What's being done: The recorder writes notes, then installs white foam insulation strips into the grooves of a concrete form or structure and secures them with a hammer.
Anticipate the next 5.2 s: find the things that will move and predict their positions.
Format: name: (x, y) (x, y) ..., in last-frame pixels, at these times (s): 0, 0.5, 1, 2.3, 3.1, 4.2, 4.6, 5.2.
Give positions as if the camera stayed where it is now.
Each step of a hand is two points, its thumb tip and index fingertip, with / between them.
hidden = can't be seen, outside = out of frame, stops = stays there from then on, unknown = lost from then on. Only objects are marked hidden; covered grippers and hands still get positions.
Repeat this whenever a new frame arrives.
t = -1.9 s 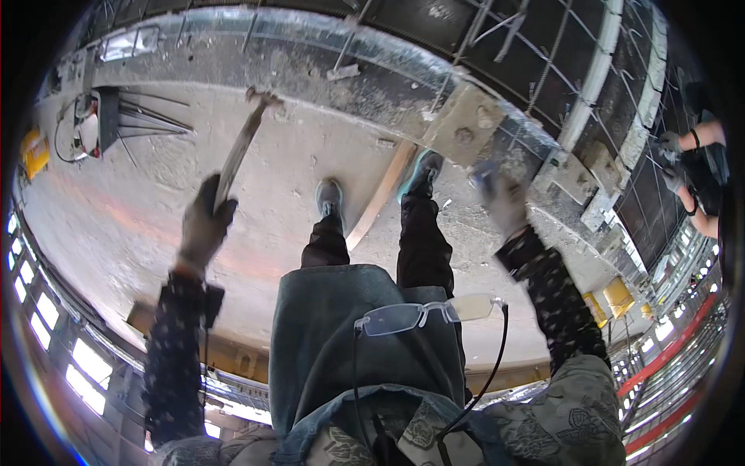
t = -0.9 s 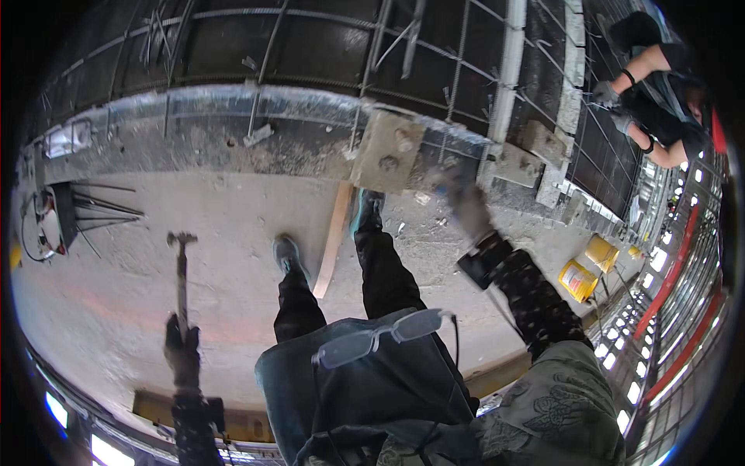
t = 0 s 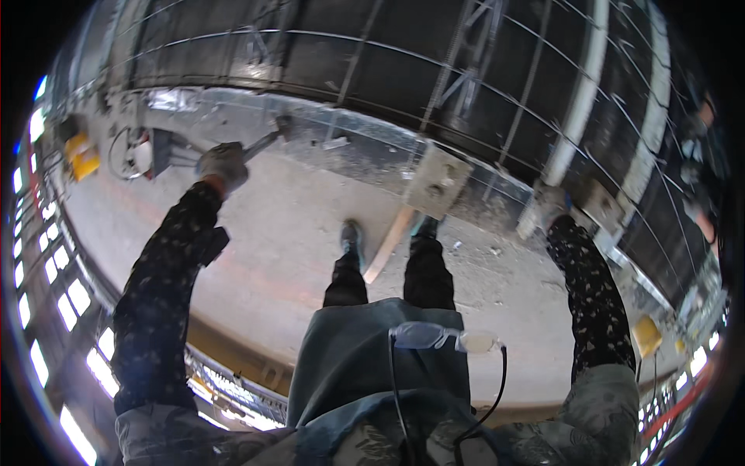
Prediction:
claw hammer: (256, 148) (234, 149) (238, 154) (244, 148) (236, 147) (609, 207) (531, 179) (192, 287)
left hand: (229, 173)/(225, 166) (214, 169)/(213, 166) (220, 167)/(218, 164) (224, 165)/(221, 160) (220, 166)/(215, 162) (284, 299)/(285, 287) (275, 309)/(279, 297) (179, 338)/(182, 316)
right hand: (526, 177)/(524, 190) (363, 170)/(369, 166) (405, 171)/(408, 152) (547, 137)/(557, 145) (546, 139)/(554, 142) (573, 197)/(566, 192) (502, 190)/(502, 193) (211, 322)/(211, 306)

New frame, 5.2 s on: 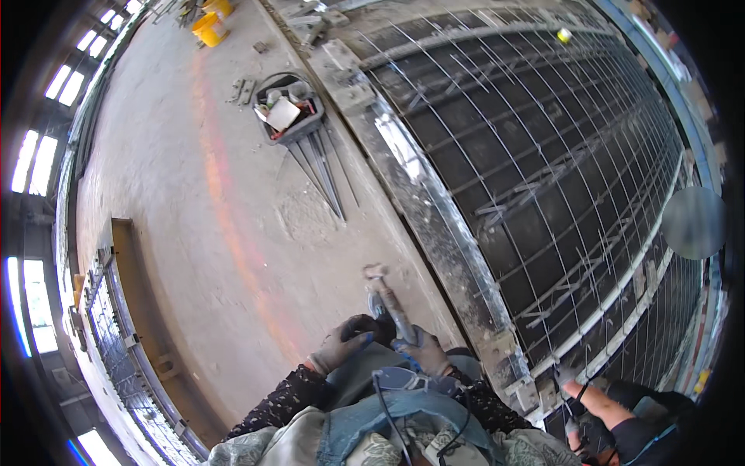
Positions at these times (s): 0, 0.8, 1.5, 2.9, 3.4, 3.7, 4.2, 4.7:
claw hammer: (396, 312) (204, 136) outside outside outside outside outside outside
short grey foam strip: hidden hidden hidden hidden hidden (451, 20) (361, 95) (363, 98)
left hand: (369, 338)/(372, 323) (220, 134)/(226, 137) outside outside outside outside outside outside/(482, 2)
right hand: (397, 346)/(399, 335) (402, 109)/(408, 109) outside (430, 10)/(429, 14) (427, 46)/(427, 48) (442, 23)/(443, 34) (362, 100)/(350, 104) (364, 103)/(353, 111)

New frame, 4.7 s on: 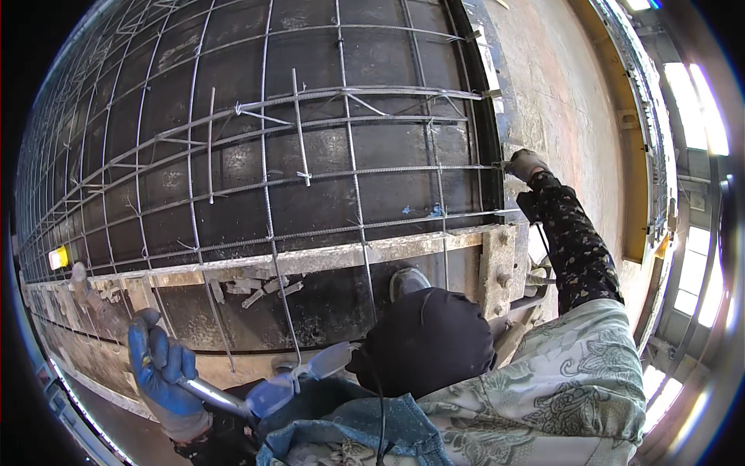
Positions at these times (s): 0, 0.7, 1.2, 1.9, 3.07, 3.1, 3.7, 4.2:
claw hammer: (145, 349) (185, 267) (211, 246) (530, 189) (535, 212) (539, 210) (557, 207) (521, 213)
short grey foam strip: (508, 167) (510, 147) (515, 151) (515, 164) (515, 164) (515, 164) (515, 164) (506, 163)
left hand: (130, 333)/(150, 308) (197, 247)/(214, 247) (232, 228)/(241, 233) (441, 225)/(440, 201) (272, 230)/(281, 220) (272, 230)/(280, 220) (447, 178)/(447, 173) (499, 171)/(504, 163)
right hand: (503, 164)/(514, 162) (502, 162)/(506, 160) (502, 161)/(502, 160) (530, 221)/(530, 209) (536, 216)/(537, 223) (533, 220)/(535, 229) (551, 228)/(547, 229) (530, 238)/(524, 234)

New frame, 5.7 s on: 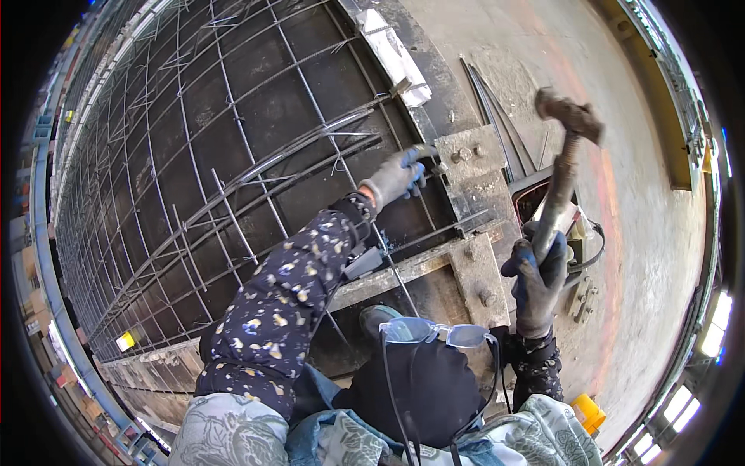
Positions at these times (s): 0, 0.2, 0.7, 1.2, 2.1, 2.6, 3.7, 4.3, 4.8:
claw hammer: (556, 198) (475, 229) (426, 207) (324, 324) (328, 330) stops
bunch of short grey foam strips: (253, 350) (253, 350) (253, 350) (255, 347) (247, 355) (255, 354) (227, 350) stops
short grey foam strip: hidden hidden hidden hidden (277, 335) hidden (480, 206) (475, 202) hidden
left hand: (422, 168)/(434, 156) (369, 168)/(379, 159) (236, 279)/(238, 273) (283, 349)/(276, 337) (268, 343)/(258, 331) (260, 344)/(257, 332) (243, 343)/(242, 327) (247, 342)/(251, 323) (256, 335)/(264, 329)
right hand: (521, 249)/(538, 224) (475, 264)/(487, 242) (415, 255)/(420, 245) (354, 323)/(347, 307) (297, 335)/(285, 326) (396, 240)/(385, 223) (477, 210)/(486, 202) (468, 204)/(474, 201) (276, 317)/(257, 299)

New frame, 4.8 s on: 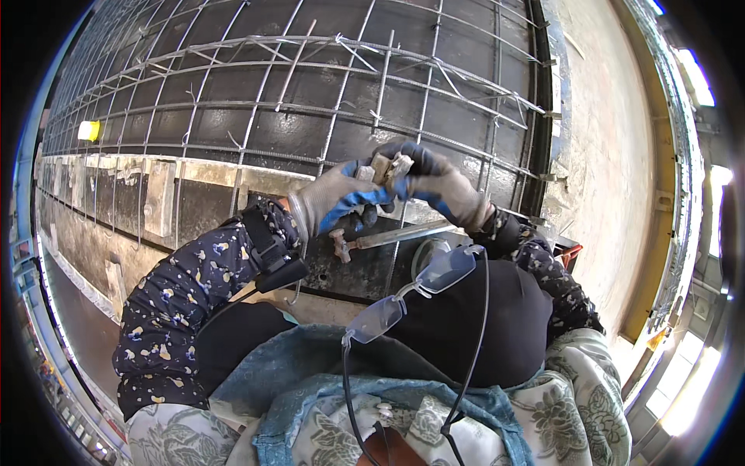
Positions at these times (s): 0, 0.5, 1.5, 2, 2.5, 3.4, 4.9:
bunch of short grey foam strips: (375, 175) (330, 178) (322, 171) (318, 167) (305, 167) stops
short grey foam strip: (399, 167) (504, 225) (490, 221) (483, 215) (493, 223) stops
left hand: (379, 185)/(383, 185) (341, 182)/(345, 186) (333, 174)/(339, 176) (332, 169)/(336, 172) (314, 169)/(322, 173) (319, 168)/(326, 172) (320, 169)/(325, 172)
right hand: (413, 182)/(398, 151) (502, 228)/(505, 219) (497, 230)/(497, 225) (483, 219)/(486, 205) (503, 230)/(503, 222) (487, 230)/(497, 219) (499, 232)/(502, 222)

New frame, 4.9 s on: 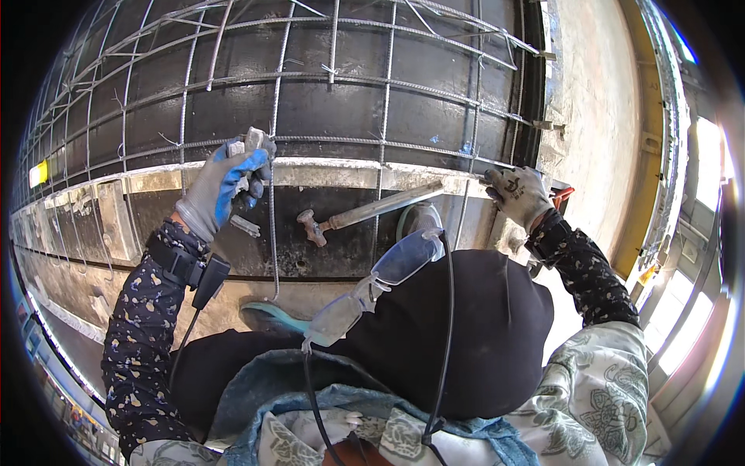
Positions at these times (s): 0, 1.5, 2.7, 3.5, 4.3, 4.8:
claw hammer: (370, 210) (340, 247) (476, 230) (407, 250) stops
bunch of short grey foam strips: (248, 149) (254, 170) (258, 234) (249, 260) (221, 234) (225, 218)
short grey foam strip: hidden hidden hidden (338, 183) (396, 156) (396, 153)
left hand: (263, 148)/(272, 150) (252, 182)/(257, 160) (269, 245)/(273, 220) (273, 265)/(284, 252) (229, 230)/(235, 225) (231, 215)/(235, 209)
right hand: (492, 189)/(494, 177) (364, 260)/(361, 237) (468, 234)/(462, 239) (356, 188)/(350, 171) (405, 160)/(412, 156) (403, 159)/(410, 149)

